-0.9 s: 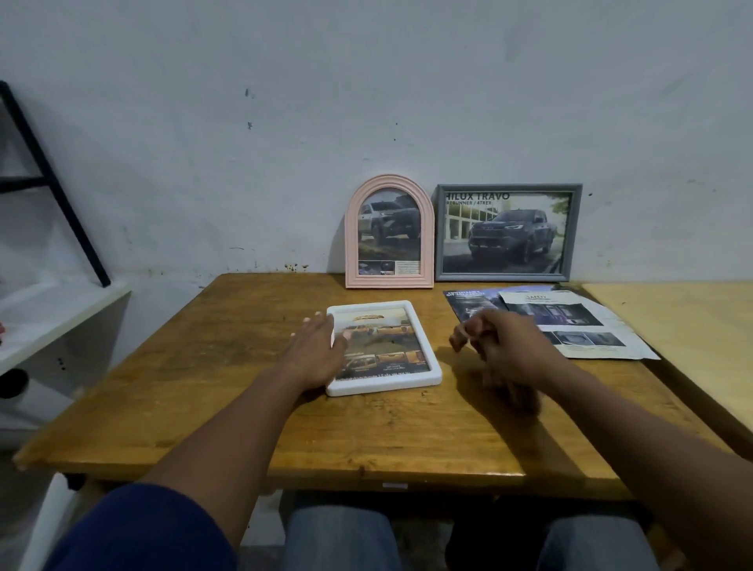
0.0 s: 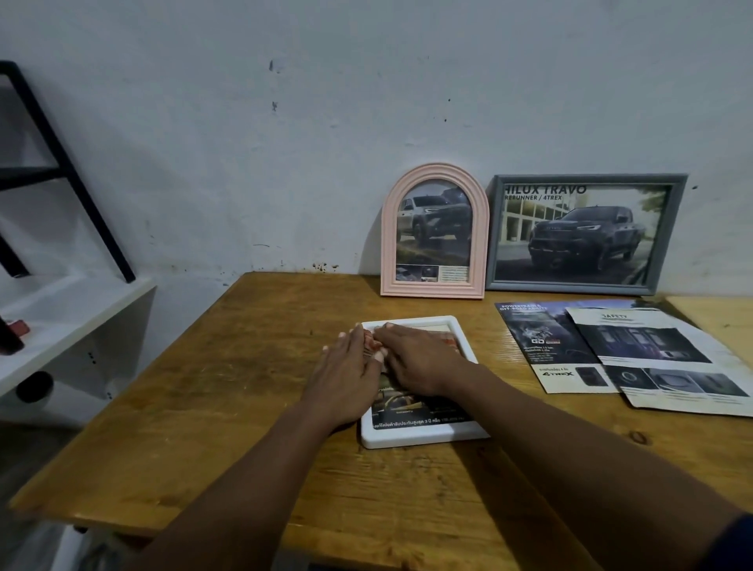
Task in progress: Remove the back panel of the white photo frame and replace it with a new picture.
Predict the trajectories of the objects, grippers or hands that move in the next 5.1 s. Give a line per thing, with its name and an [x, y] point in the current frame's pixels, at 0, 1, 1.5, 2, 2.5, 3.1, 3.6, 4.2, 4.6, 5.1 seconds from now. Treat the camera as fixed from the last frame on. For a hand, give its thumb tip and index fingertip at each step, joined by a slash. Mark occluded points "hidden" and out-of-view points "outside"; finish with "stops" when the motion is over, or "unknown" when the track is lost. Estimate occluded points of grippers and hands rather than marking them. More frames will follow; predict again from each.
white photo frame: [420, 380] [430, 384] [435, 384] [430, 384] [435, 384] [439, 386] [439, 388] [437, 385] [431, 387] [431, 379]
red patterned cloth: [375, 346] [390, 355] [443, 380] [435, 391] [403, 413] [535, 349] [449, 343] [428, 421] [475, 461] [415, 408]
left hand: [378, 352]/[360, 322] [392, 347]/[372, 313] [396, 349]/[384, 325] [396, 349]/[382, 327] [396, 349]/[391, 333] [413, 334]/[394, 322] [425, 359]/[396, 324] [413, 342]/[388, 322] [490, 455]/[474, 379] [397, 392]/[393, 366]
right hand: [382, 354]/[375, 337] [391, 366]/[383, 362] [410, 410]/[435, 362] [460, 417]/[446, 383] [409, 426]/[405, 435] [555, 322]/[531, 339] [460, 353]/[465, 333] [410, 429]/[410, 392] [481, 363]/[470, 369] [468, 380]/[465, 371]

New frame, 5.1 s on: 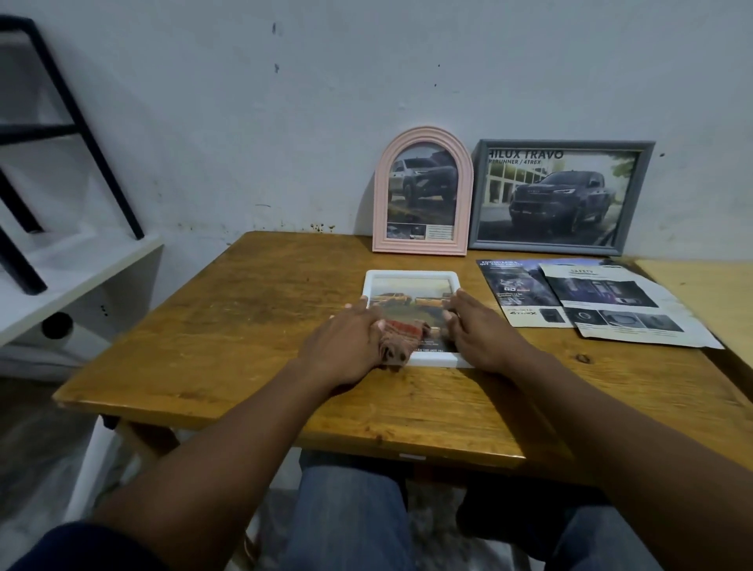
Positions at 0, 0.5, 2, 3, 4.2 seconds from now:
white photo frame: [413, 316] [414, 319] [416, 315] [417, 318] [309, 201]
red patterned cloth: [398, 338] [397, 288] [429, 335] [561, 341] hidden
left hand: [381, 321]/[380, 304] [383, 274]/[366, 258] [398, 283]/[381, 269] [377, 307]/[361, 314] [283, 207]/[259, 194]
right hand: [444, 314]/[443, 310] [431, 294]/[448, 275] [462, 336]/[451, 328] [443, 308]/[460, 300] [336, 216]/[349, 187]

